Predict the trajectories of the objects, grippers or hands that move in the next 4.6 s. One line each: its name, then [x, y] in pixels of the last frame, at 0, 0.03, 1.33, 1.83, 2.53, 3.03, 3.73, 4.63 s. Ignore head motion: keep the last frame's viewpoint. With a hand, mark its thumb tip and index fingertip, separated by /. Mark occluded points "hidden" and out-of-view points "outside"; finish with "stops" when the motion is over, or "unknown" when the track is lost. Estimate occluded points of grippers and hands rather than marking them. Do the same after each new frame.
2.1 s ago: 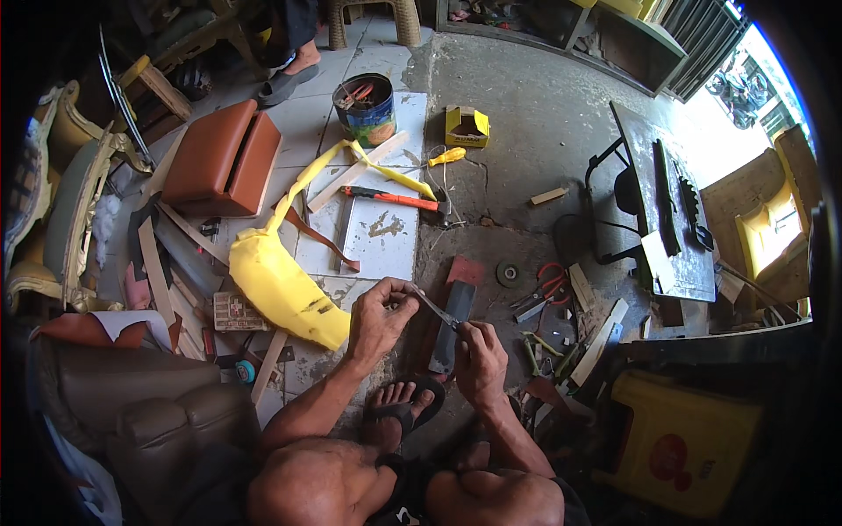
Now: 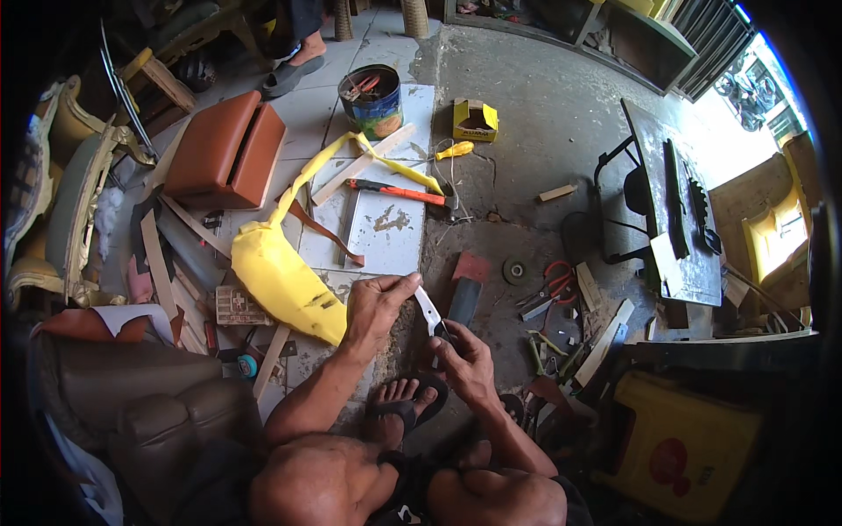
left hand: [413, 278]/[417, 290] [410, 275]/[415, 286] [413, 296]/[418, 283] stops
right hand: [434, 339]/[436, 324] [433, 340]/[435, 325] [440, 340]/[431, 335] [441, 339]/[431, 333] [445, 340]/[428, 336] [451, 338]/[423, 342] stops

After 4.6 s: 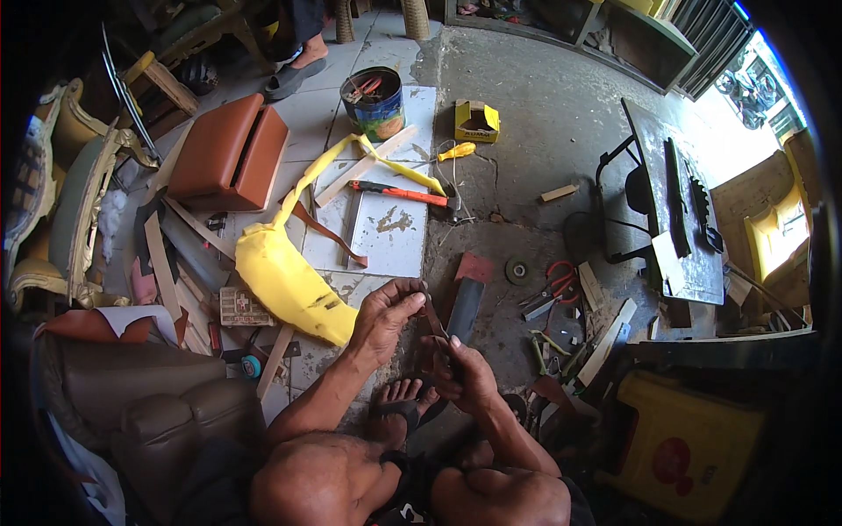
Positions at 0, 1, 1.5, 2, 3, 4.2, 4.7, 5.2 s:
metal scissor blade with loop handle: [439, 331] [438, 327] [439, 326] [440, 326] [458, 332] [514, 341] [504, 344] [496, 341]
left hand: [419, 298]/[421, 287] [418, 298]/[424, 285] [418, 299]/[425, 286] [417, 306]/[426, 287] [428, 299]/[438, 298] [456, 319]/[474, 299] [408, 288]/[408, 279] [473, 458]/[506, 442]
right hand: [456, 336]/[423, 340] [440, 347]/[432, 332] [434, 348]/[435, 330] [434, 345]/[437, 326] [463, 342]/[462, 318] [513, 354]/[522, 337] [504, 353]/[511, 339] [494, 352]/[506, 338]

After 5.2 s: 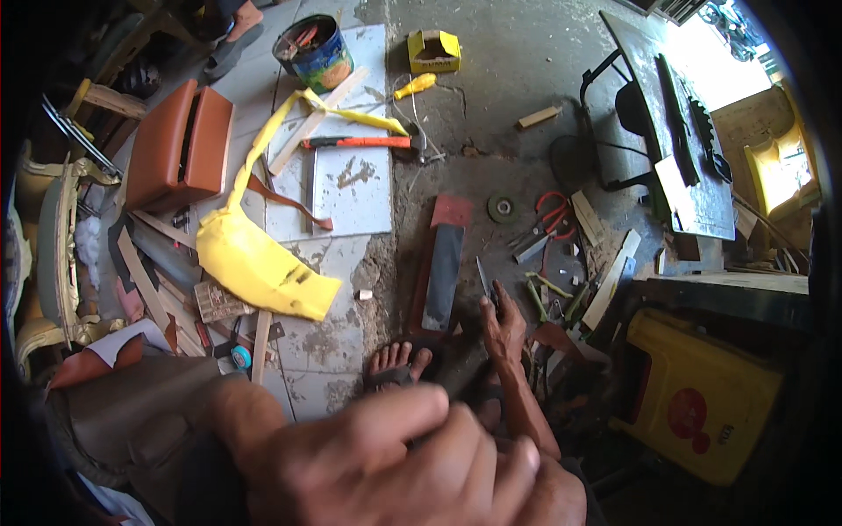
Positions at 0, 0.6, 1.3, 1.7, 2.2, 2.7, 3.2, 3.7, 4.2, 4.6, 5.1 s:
metal scissor blade with loop handle: [487, 288] [503, 297] [463, 280] [481, 282] [492, 298] [486, 311] [343, 258] [344, 293] [391, 294] [380, 280] [369, 287]
brown leather strip with gray backing: [560, 341] [560, 341] [560, 341] [560, 341] [560, 341] [560, 341] [560, 341] [560, 341] [563, 349] [583, 351] [498, 281]
left hand: [444, 470]/[481, 453] [409, 305]/[417, 278] [428, 299]/[431, 273] [426, 282]/[427, 250] [425, 323]/[432, 297] [480, 307]/[485, 309] [336, 249]/[350, 245] [336, 284]/[348, 281] [389, 283]/[399, 279] [381, 280]/[390, 270] [369, 282]/[381, 275]
right hand: [486, 302]/[498, 283] [499, 309]/[509, 296] [470, 305]/[460, 277] [481, 308]/[480, 281] [488, 312]/[501, 291] [475, 344]/[512, 303] [455, 349]/[443, 321] [466, 277]/[442, 250] [554, 354]/[572, 337] [546, 340]/[553, 327] [435, 307]/[431, 293]

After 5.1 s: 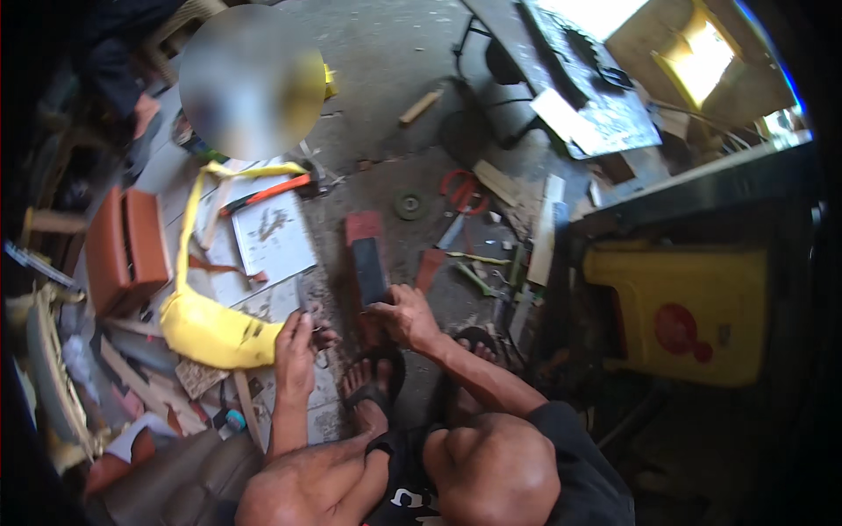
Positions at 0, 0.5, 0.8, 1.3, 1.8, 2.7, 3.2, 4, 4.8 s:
metal scissor blade with loop handle: [309, 320] [309, 332] [386, 245] [349, 169] [300, 63] [279, 133] [286, 197] [444, 313] [190, 226]
green oil bottle with red nozzle: hidden hidden hidden hidden hidden hidden hidden [763, 341] [411, 305]
brown leather strip with gray backing: [428, 274] [423, 222] hidden hidden hidden [408, 241] stops
left hand: [306, 315]/[317, 305] [305, 314]/[313, 303] [380, 250]/[387, 235] [339, 245]/[351, 244] [298, 76]/[317, 68] [275, 147]/[277, 138] [298, 199]/[283, 183] [439, 316]/[441, 292] [193, 234]/[183, 235]
right hand: [378, 317]/[370, 306] [428, 192]/[438, 166] [431, 280]/[437, 284] [719, 422]/[722, 416] unknown

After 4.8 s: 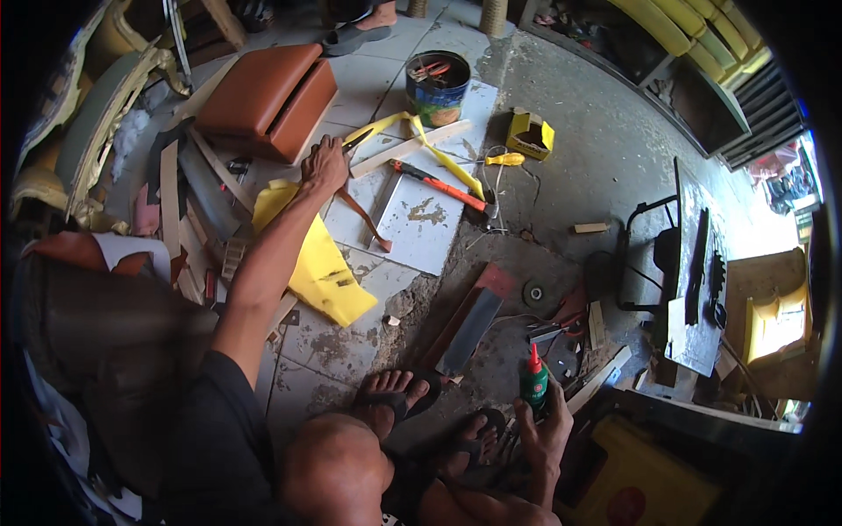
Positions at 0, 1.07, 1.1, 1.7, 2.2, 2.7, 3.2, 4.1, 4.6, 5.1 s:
metal scissor blade with loop handle: [347, 146] [480, 296] [478, 294] [446, 348] [330, 253] [326, 260] [354, 288] [382, 226] [473, 318] [478, 343]
green oil bottle with red nozzle: [533, 381] [543, 299] [540, 296] [491, 343] [508, 370] [498, 339] [488, 340] hidden hidden hidden
yellow foam piece with long strip: [311, 256] [407, 313] [405, 311] [359, 335] [319, 327] [330, 332] [326, 334] [351, 308] stops
left hand: [344, 154]/[334, 146] [477, 300]/[485, 291] [476, 299]/[483, 291] [442, 350]/[444, 346] [346, 255]/[348, 245] [328, 264]/[325, 239] [348, 289]/[352, 264] [386, 224]/[397, 229] [481, 314]/[504, 317] [446, 364]/[444, 353]
right hand: [521, 401]/[544, 376] [521, 295]/[534, 284] [519, 294]/[532, 283] [470, 353]/[493, 339] [484, 381]/[520, 362] [486, 344]/[504, 328] [486, 347]/[503, 330] unknown

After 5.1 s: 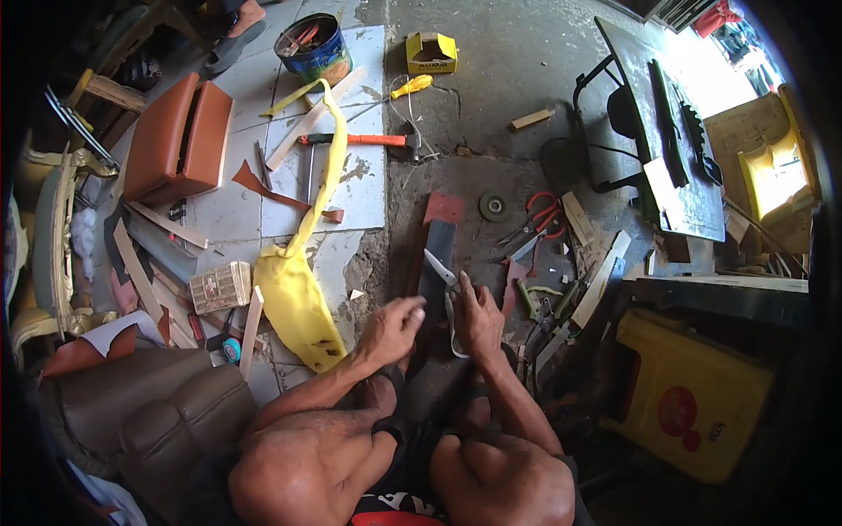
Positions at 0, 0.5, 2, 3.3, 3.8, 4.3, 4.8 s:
metal scissor blade with loop handle: [451, 280] [452, 278] [458, 254] [453, 306] [453, 254] [446, 319] [450, 259]
left hand: [423, 313]/[421, 302] [422, 289]/[429, 261] [427, 281]/[438, 256] [421, 316]/[432, 287] [422, 279]/[434, 251] [418, 324]/[428, 291] [417, 286]/[428, 254]
right hand: [453, 302]/[463, 273] [455, 295]/[458, 272] [464, 290]/[464, 269] [458, 318]/[460, 299] [460, 290]/[461, 269] [455, 315]/[457, 294] [455, 290]/[455, 268]

